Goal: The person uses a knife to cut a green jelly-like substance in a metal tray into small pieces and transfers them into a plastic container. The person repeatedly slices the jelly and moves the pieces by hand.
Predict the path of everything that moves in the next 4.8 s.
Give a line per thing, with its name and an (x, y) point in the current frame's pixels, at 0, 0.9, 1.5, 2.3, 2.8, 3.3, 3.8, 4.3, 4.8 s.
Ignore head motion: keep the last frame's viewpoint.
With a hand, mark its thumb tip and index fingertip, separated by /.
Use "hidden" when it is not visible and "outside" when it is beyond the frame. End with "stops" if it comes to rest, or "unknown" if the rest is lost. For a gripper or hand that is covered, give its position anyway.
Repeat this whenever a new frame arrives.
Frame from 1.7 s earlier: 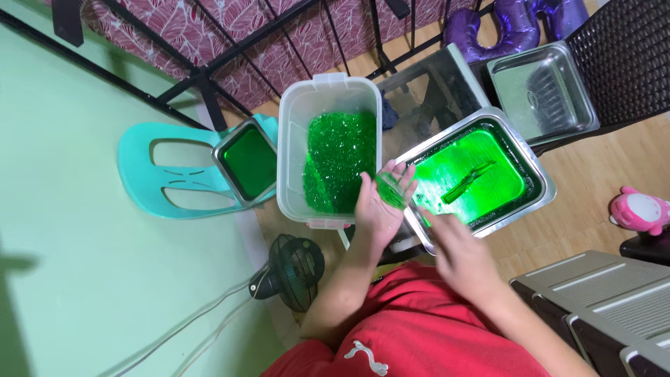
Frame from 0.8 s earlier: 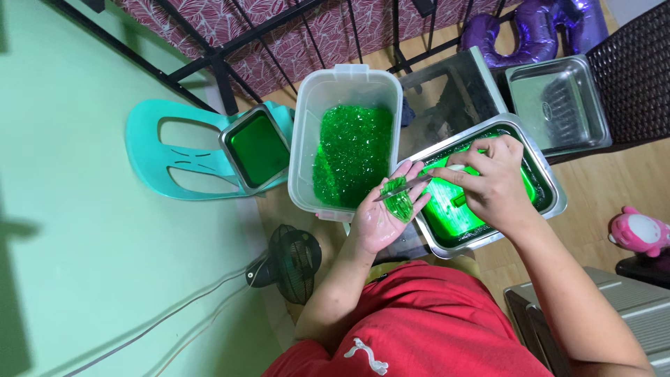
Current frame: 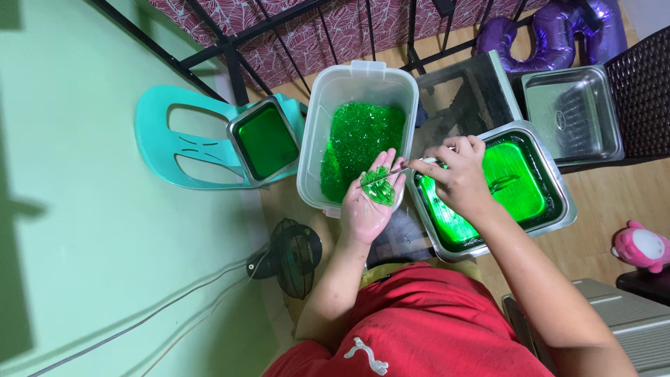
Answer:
small knife with pale handle: (404, 170) (399, 172) (402, 175) (402, 181) (412, 180) (466, 197) (527, 239) (504, 227) (493, 215)
green jelly piece: (377, 186) (372, 185) (371, 186) (360, 183) hidden hidden hidden hidden hidden
left hand: (365, 172)/(384, 151) (358, 171)/(381, 151) (356, 171)/(377, 150) (344, 171)/(362, 152) (358, 168)/(364, 156) (384, 169)/(389, 167) (470, 209)/(471, 192) (466, 204)/(470, 193) (465, 202)/(472, 195)
right hand: (437, 174)/(411, 164) (435, 175)/(409, 167) (438, 177)/(408, 170) (430, 182)/(404, 177) (439, 187)/(415, 177) (478, 207)/(476, 196) (531, 257)/(534, 248) (510, 243)/(511, 234) (499, 228)/(500, 218)

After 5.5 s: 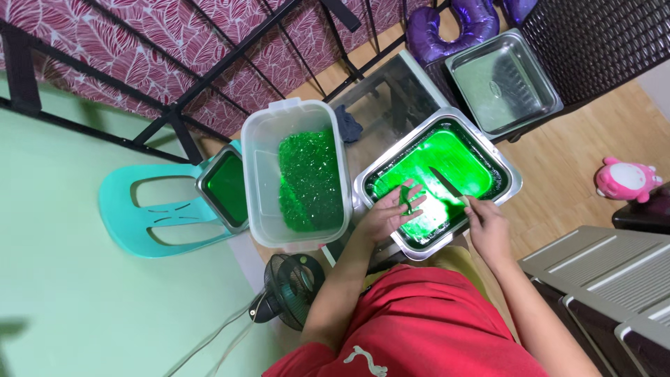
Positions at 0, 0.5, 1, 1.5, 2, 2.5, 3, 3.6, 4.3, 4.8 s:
small knife with pale handle: (457, 194) (448, 204) (413, 213) (406, 219) (406, 220) (402, 224) stops
green jelly piece: (406, 197) (393, 201) (390, 205) (382, 214) stops
left hand: (403, 207)/(410, 182) (385, 182)/(403, 176) (370, 180)/(394, 164) (363, 186)/(390, 169) (358, 187)/(388, 170) (362, 185)/(387, 175) (359, 187)/(389, 173) (361, 187)/(388, 178) (359, 187)/(386, 176) (355, 188)/(385, 178)
right hand: (468, 209)/(468, 198) (454, 220)/(456, 207) (431, 249)/(427, 220) (425, 257)/(417, 226) (427, 259)/(420, 228) (419, 260)/(411, 228) (422, 265)/(412, 232) (424, 267)/(413, 230) stops

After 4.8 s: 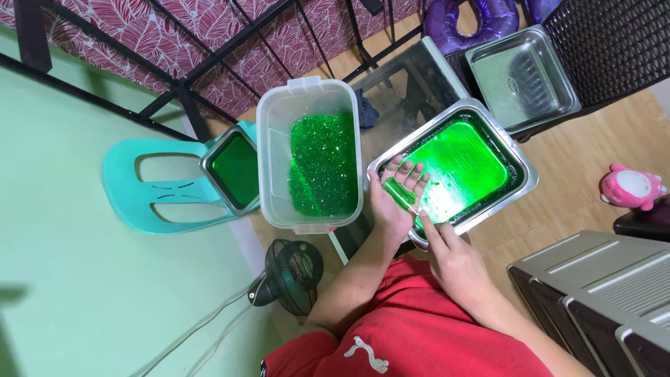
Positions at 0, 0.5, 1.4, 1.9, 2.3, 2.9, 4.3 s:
small knife with pale handle: (415, 213) (445, 197) (425, 195) (420, 203) (411, 204) (400, 188) (461, 190)
green jelly piece: (399, 194) (407, 212) (397, 211) (385, 213) (378, 213) hidden hidden
left hand: (368, 171)/(399, 162) (392, 173)/(434, 163) (375, 176)/(418, 160) (354, 176)/(402, 157) (348, 179)/(393, 159) (321, 157)/(331, 162) (396, 195)/(401, 188)
right hand: (434, 255)/(424, 216) (493, 202)/(463, 188) (464, 201)/(438, 188) (453, 205)/(428, 196) (444, 211)/(419, 201) (429, 190)/(407, 182) (472, 197)/(471, 190)

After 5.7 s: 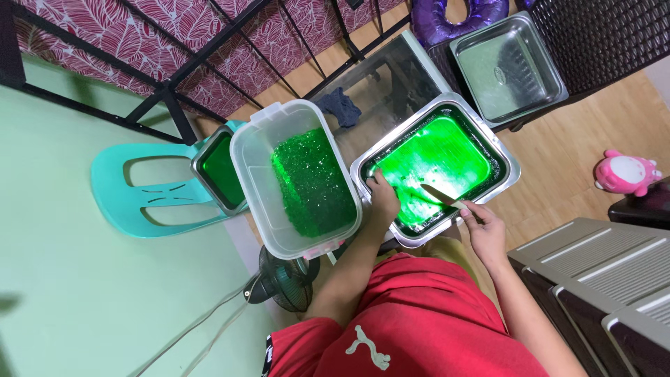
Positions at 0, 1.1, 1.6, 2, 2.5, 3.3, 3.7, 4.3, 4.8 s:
small knife with pale handle: (452, 202) (455, 204) (456, 206) (459, 207) (464, 207) (464, 209) (464, 210) (467, 206) (472, 206)
green jelly piece: hidden hidden hidden hidden (385, 196) (398, 213) (401, 215) (423, 205) (426, 191)
left hand: (390, 192)/(381, 169) (405, 229)/(401, 218) (397, 234)/(401, 230) (398, 229)/(398, 229) (398, 210)/(400, 208) (403, 235)/(403, 235) (399, 229)/(398, 229) (421, 202)/(434, 195) (424, 202)/(439, 177)
right hand: (463, 211)/(463, 202) (465, 213)/(464, 204) (466, 216)/(465, 207) (469, 217)/(469, 208) (475, 218)/(475, 209) (475, 220)/(474, 211) (475, 221)/(475, 213) (477, 218)/(477, 210) (487, 218)/(487, 207)

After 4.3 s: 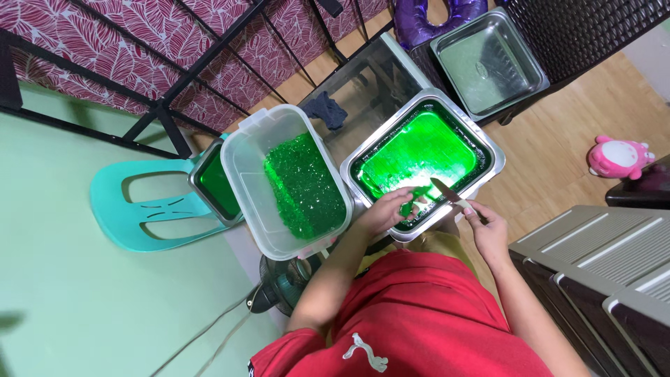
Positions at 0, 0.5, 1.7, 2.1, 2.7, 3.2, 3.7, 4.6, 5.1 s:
small knife with pale handle: (456, 199) (458, 197) (444, 186) (454, 190) (452, 182) (406, 196) (386, 202) (385, 206) (387, 208)
green jelly piece: (412, 200) (412, 184) (393, 201) (400, 183) (404, 183) (376, 183) (367, 191) stops
left hand: (410, 197)/(423, 190) (411, 195)/(425, 171) (397, 185)/(404, 171) (393, 161)/(411, 148) (398, 165)/(412, 156) (355, 158)/(384, 140) (341, 165)/(367, 144) (342, 166)/(371, 146) (343, 167)/(371, 147)
right hand: (466, 210)/(467, 202) (473, 207)/(472, 196) (456, 200)/(458, 190) (463, 206)/(464, 196) (461, 196)/(462, 185) (425, 228)/(423, 205) (406, 241)/(394, 207) (409, 245)/(395, 212) (411, 248)/(396, 215)

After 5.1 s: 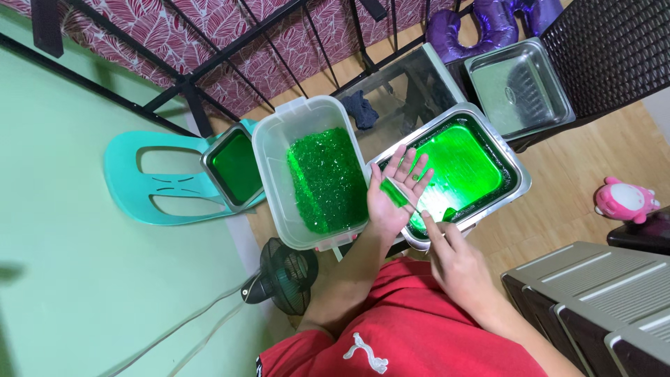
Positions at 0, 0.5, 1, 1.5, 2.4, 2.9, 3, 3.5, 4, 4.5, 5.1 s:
small knife with pale handle: (416, 207) (413, 210) (412, 212) (444, 197) (424, 203) (408, 203) (405, 206) (397, 198) (394, 202) (372, 192) (443, 180)
green jelly piece: (395, 193) (395, 193) (396, 195) (411, 217) (389, 209) (374, 208) (367, 206) (366, 211) (361, 212) (346, 209) hidden
left hand: (372, 163)/(403, 148) (369, 164)/(404, 150) (367, 164)/(406, 148) (407, 177)/(454, 169) (377, 174)/(416, 159) (356, 173)/(393, 155) (349, 174)/(385, 154) (345, 178)/(382, 157) (337, 181)/(375, 159) (327, 180)/(355, 162) (327, 181)/(326, 155)
right hand: (433, 250)/(425, 215) (431, 254)/(422, 217) (430, 256)/(419, 215) (492, 205)/(463, 188) (453, 206)/(429, 195) (441, 208)/(414, 197) (440, 208)/(412, 198) (432, 197)/(403, 190) (422, 201)/(397, 196) (399, 189)/(378, 185) (458, 189)/(452, 178)

